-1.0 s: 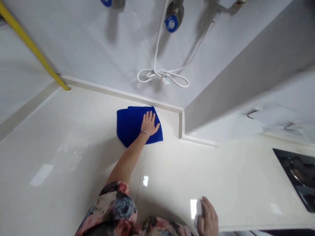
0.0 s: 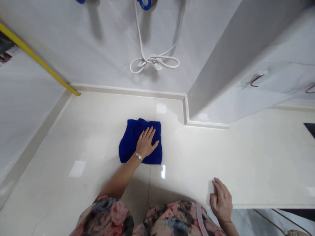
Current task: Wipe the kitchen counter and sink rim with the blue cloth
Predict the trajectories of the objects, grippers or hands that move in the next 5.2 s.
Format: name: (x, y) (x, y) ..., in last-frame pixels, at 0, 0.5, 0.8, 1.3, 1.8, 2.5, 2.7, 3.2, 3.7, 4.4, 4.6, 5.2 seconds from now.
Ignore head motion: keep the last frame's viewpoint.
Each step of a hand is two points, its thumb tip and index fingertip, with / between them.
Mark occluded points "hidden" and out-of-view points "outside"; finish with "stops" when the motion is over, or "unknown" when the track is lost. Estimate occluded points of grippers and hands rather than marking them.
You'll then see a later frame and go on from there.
blue cloth: (141, 142) (148, 111) (148, 110) (140, 148) (138, 175) (142, 127) (143, 116) (143, 111) (141, 136) (134, 204) (133, 215) (146, 180)
left hand: (157, 140)/(155, 129) (163, 109)/(160, 101) (162, 109)/(159, 102) (157, 148)/(156, 137) (155, 172)/(155, 157) (157, 122)/(155, 114) (157, 113)/(155, 105) (158, 104)/(156, 99) (155, 134)/(154, 126) (148, 197)/(147, 182) (148, 206)/(146, 190) (162, 174)/(161, 160)
right hand: (215, 194)/(213, 182) (215, 195)/(213, 182) (215, 193)/(213, 181) (215, 192)/(213, 180) (225, 190)/(222, 183) (230, 191)/(228, 184) stops

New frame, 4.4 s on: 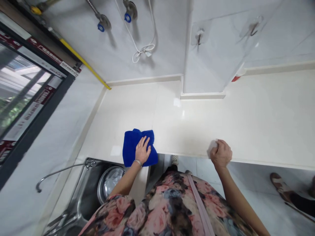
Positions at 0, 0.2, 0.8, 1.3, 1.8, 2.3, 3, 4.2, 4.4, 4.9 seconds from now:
blue cloth: (139, 148) (138, 153) (147, 136) (151, 115) (157, 94) (161, 94) (175, 115) (202, 110) (194, 121) (182, 135)
left hand: (149, 146)/(149, 139) (148, 151)/(148, 143) (160, 134)/(159, 125) (163, 110)/(161, 104) (169, 89)/(167, 84) (174, 90)/(174, 85) (192, 114)/(188, 105) (222, 117)/(224, 108) (213, 131)/(217, 123) (189, 148)/(196, 143)
right hand: (216, 148)/(216, 142) (216, 148)/(215, 142) (216, 149)/(216, 142) (216, 150)/(216, 143) (217, 149)/(215, 142) (217, 148)/(215, 142) (214, 146)/(213, 139) (209, 143)/(212, 135) (211, 142)/(212, 135) (214, 146)/(213, 139)

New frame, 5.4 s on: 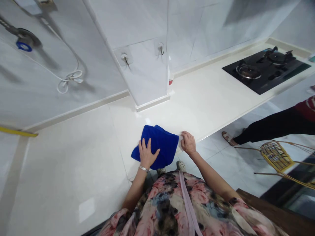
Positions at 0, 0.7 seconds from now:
blue cloth: (156, 147) (128, 163)
left hand: (157, 148)/(149, 138) (125, 160)/(123, 156)

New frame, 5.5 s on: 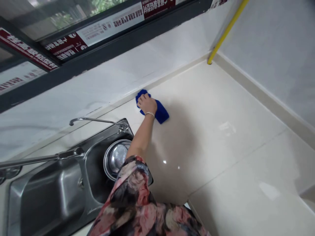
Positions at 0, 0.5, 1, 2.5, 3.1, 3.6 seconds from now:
blue cloth: (152, 107) (173, 92) (191, 109) outside outside outside
left hand: (150, 98)/(147, 94) (174, 85)/(172, 79) (202, 106)/(200, 96) outside outside outside

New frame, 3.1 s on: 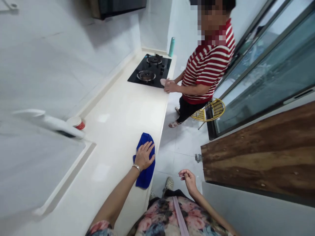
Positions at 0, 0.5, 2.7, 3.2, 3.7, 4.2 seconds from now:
blue cloth: (145, 160) (152, 133) (144, 161) (137, 173) (129, 187) (134, 176)
left hand: (153, 155)/(154, 145) (159, 127)/(161, 123) (149, 158)/(151, 150) unknown
right hand: (182, 172)/(180, 174) (195, 167)/(192, 167) (185, 176)/(186, 176) (140, 188)/(133, 180) (146, 187)/(139, 177) (141, 169)/(137, 160)

